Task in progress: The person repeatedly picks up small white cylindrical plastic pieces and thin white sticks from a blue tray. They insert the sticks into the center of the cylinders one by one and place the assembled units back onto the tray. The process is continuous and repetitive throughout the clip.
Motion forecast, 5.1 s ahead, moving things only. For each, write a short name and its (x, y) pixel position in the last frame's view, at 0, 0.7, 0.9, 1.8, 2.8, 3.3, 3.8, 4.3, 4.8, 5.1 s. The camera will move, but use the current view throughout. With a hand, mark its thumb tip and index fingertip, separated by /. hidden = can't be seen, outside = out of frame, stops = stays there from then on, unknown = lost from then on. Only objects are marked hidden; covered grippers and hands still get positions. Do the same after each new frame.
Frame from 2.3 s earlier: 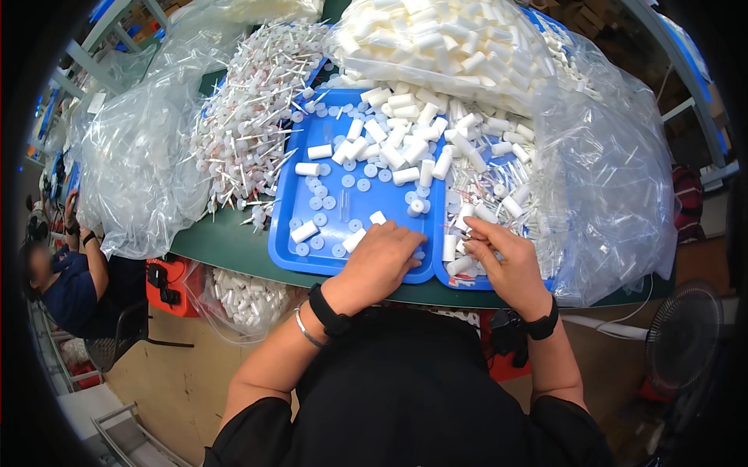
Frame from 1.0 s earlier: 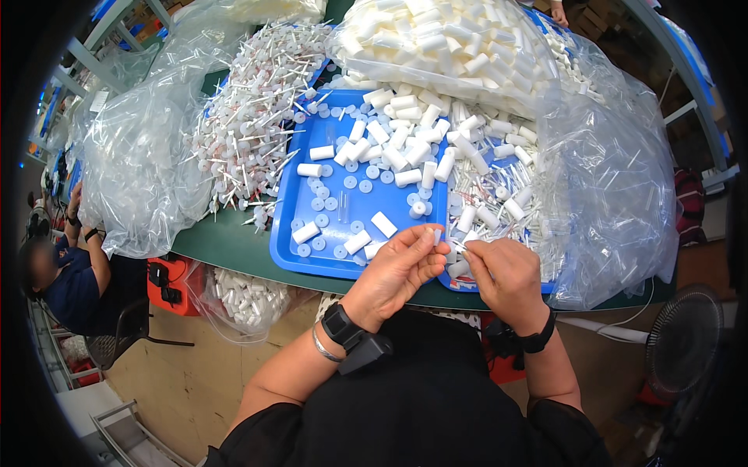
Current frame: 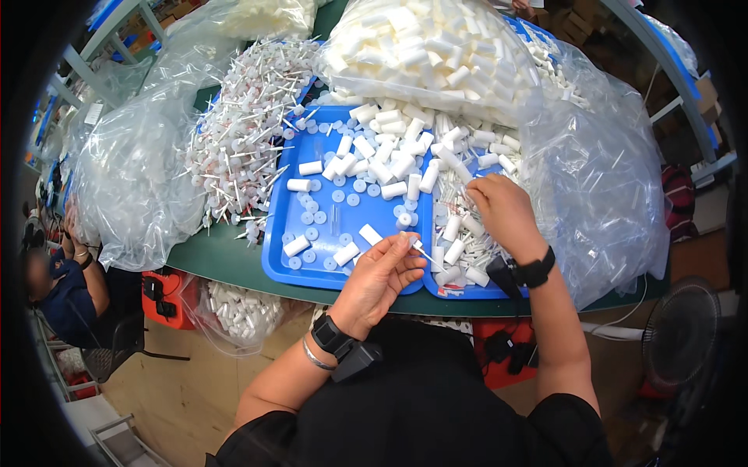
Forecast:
translucent round cap: (413, 242) (401, 230) (402, 229) hidden hidden hidden hidden hidden hidden hidden
thin white stick: (425, 253) (425, 237) (425, 235) hidden hidden hidden hidden hidden hidden hidden
translucent round cap: hidden hidden hidden hidden hidden (412, 232) (412, 233) (416, 239) (427, 244) (428, 246)
thin white stick: hidden hidden hidden hidden hidden (450, 228) (451, 243) (442, 242) (435, 247) (433, 248)
left hand: (401, 236)/(416, 238) (391, 227)/(407, 222) (392, 227)/(405, 222) (366, 208)/(377, 196) (382, 266)/(389, 255) (403, 229)/(413, 226) (401, 227)/(414, 225) (407, 236)/(418, 234) (415, 244)/(429, 242) (418, 248)/(433, 244)
right hand: (473, 192)/(473, 192) (455, 240)/(457, 233) (457, 247)/(459, 240) (449, 236)/(438, 230) (466, 216)/(467, 213) (463, 237)/(464, 230) (462, 249)/(460, 241) (458, 254)/(456, 242) (443, 256)/(445, 252) (435, 254)/(430, 259)

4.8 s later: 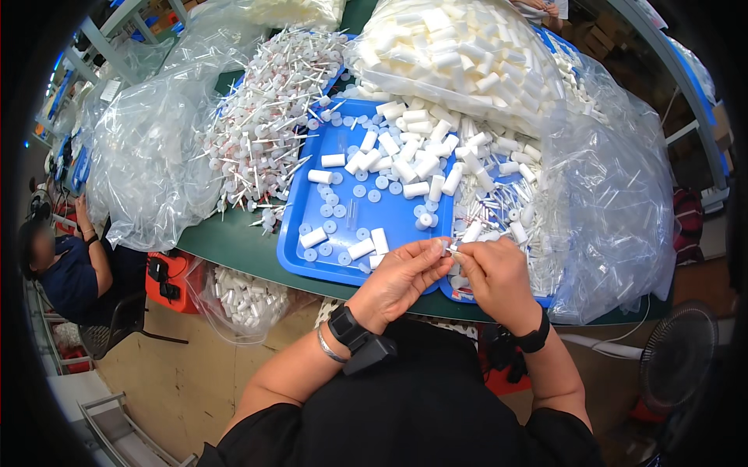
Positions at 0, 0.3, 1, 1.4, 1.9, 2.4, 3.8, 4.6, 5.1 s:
translucent round cap: (445, 245) (446, 247) (429, 233) (420, 223) (417, 224) (436, 239) hidden hidden hidden
thin white stick: (455, 249) (451, 250) (442, 241) (444, 230) (442, 232) (447, 242) hidden hidden hidden
translucent round cap: hidden hidden hidden hidden hidden hidden (438, 238) (445, 240) (452, 244)
left hand: (435, 244)/(447, 243) (437, 248)/(451, 245) (417, 229)/(429, 226) (409, 219)/(424, 216) (408, 221)/(421, 218) (430, 244)/(437, 230) (432, 232)/(443, 231) (435, 233)/(447, 229) (442, 243)/(456, 240)
right hand: (462, 258)/(464, 255) (454, 255)/(448, 260) (486, 215)/(485, 213) (478, 243)/(479, 235) (477, 245)/(480, 238) (459, 240)/(453, 262) (496, 223)/(500, 219) (487, 254)/(489, 249) (472, 256)/(472, 250)

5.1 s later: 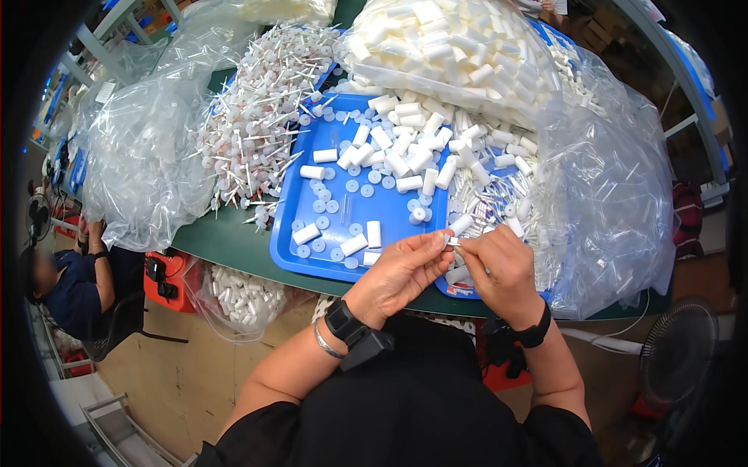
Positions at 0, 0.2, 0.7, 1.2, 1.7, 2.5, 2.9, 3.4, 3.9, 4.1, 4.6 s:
translucent round cap: (446, 239) (445, 238) (434, 232) (424, 228) (419, 222) (436, 236) (434, 238) (434, 239) (416, 210) hidden hidden
thin white stick: (456, 243) (452, 242) (446, 239) (442, 238) (442, 231) (448, 242) (440, 243) (439, 244) (432, 225) hidden hidden
left hand: (436, 238)/(450, 235) (435, 240)/(450, 237) (422, 227)/(436, 233) (414, 224)/(429, 226) (408, 218)/(420, 217) (426, 235)/(438, 228) (428, 235)/(436, 232) (426, 237)/(435, 231) (401, 206)/(410, 206) (253, 109)/(275, 110) (402, 243)/(404, 228)
right hand: (467, 251)/(467, 245) (462, 250)/(460, 244) (466, 233)/(462, 227) (481, 209)/(481, 208) (473, 244)/(475, 239) (455, 241)/(450, 251) (444, 252)/(449, 246) (441, 252)/(442, 252) (450, 251)/(448, 239) (517, 208)/(517, 198) (502, 185)/(503, 180)

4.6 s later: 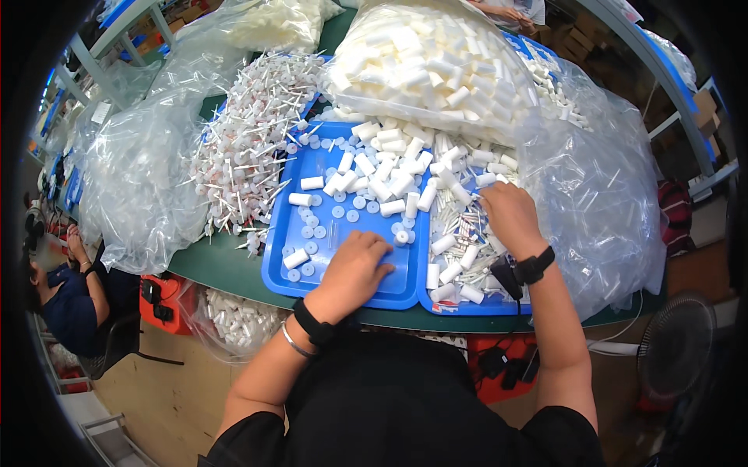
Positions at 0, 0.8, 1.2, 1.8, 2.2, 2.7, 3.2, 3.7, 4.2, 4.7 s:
translucent round cap: hidden hidden hidden hidden hidden hidden (401, 262) (404, 264) (421, 270) (404, 261)
thin white stick: hidden (485, 206) (484, 235) (472, 244) (479, 242) (476, 249) (427, 278) (432, 277) (428, 272) (418, 278)
left hand: (388, 265)/(389, 250) (379, 246)/(382, 231) (384, 225)/(384, 212) (413, 196)/(399, 160) (400, 221)/(395, 202) (368, 217)/(368, 191) (387, 251)/(408, 253) (392, 256)/(410, 255) (412, 268)/(430, 267) (389, 251)/(409, 255)
right hand: (484, 203)/(485, 198) (493, 211)/(498, 204) (489, 240)/(494, 234) (477, 248)/(484, 243) (482, 250)/(489, 246) (479, 259)/(486, 253) (435, 288)/(441, 282) (439, 284)/(446, 282) (432, 279)/(436, 281) (479, 224)/(479, 223)

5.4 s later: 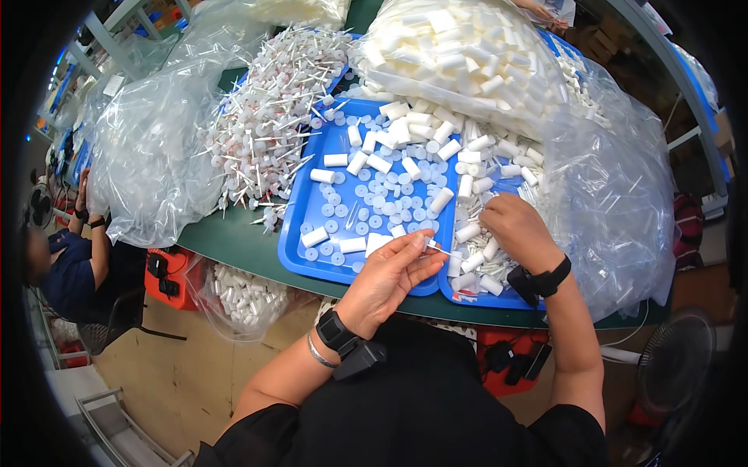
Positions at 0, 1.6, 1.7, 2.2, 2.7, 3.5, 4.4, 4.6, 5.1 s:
thin white stick: hidden hidden hidden hidden hidden (495, 201) (466, 234) (469, 233) (472, 243)
left hand: (417, 236)/(431, 234) (431, 243)/(441, 231) (427, 241)/(438, 231) (368, 174)/(377, 167) (406, 232)/(412, 218) (426, 221)/(429, 211) (429, 222)/(451, 228) stops
right hand: (491, 224)/(491, 225) (453, 247)/(449, 255) (446, 255)/(444, 252) (501, 227)/(499, 219) (503, 222)/(502, 220) (497, 209)/(495, 190) (483, 244)/(487, 238) (485, 243)/(489, 237) (486, 253)/(486, 246)

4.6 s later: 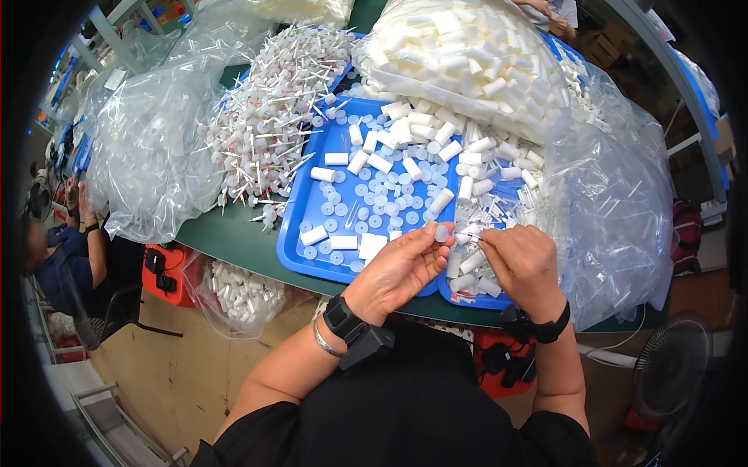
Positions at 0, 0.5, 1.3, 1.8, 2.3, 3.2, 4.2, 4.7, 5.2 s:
translucent round cap: (442, 233) (440, 233) (442, 230) (438, 232) (435, 231) (435, 229) (422, 249) (439, 273) hidden
thin white stick: (469, 235) (472, 245) (458, 242) (454, 242) (452, 240) (449, 235) (445, 260) (447, 277) hidden
left hand: (429, 224)/(450, 228) (432, 227)/(445, 226) (430, 226)/(444, 226) (424, 227)/(441, 228) (424, 224)/(438, 226) (427, 217)/(438, 228) (410, 247)/(425, 240) (431, 273)/(441, 261) (248, 109)/(263, 113)
right hand: (485, 245)/(489, 239) (486, 255)/(486, 248) (495, 220)/(491, 217) (498, 217)/(499, 215) (502, 210)/(498, 208) (506, 211)/(505, 209) (472, 273)/(473, 262) (453, 285)/(448, 281) (470, 207)/(479, 196)

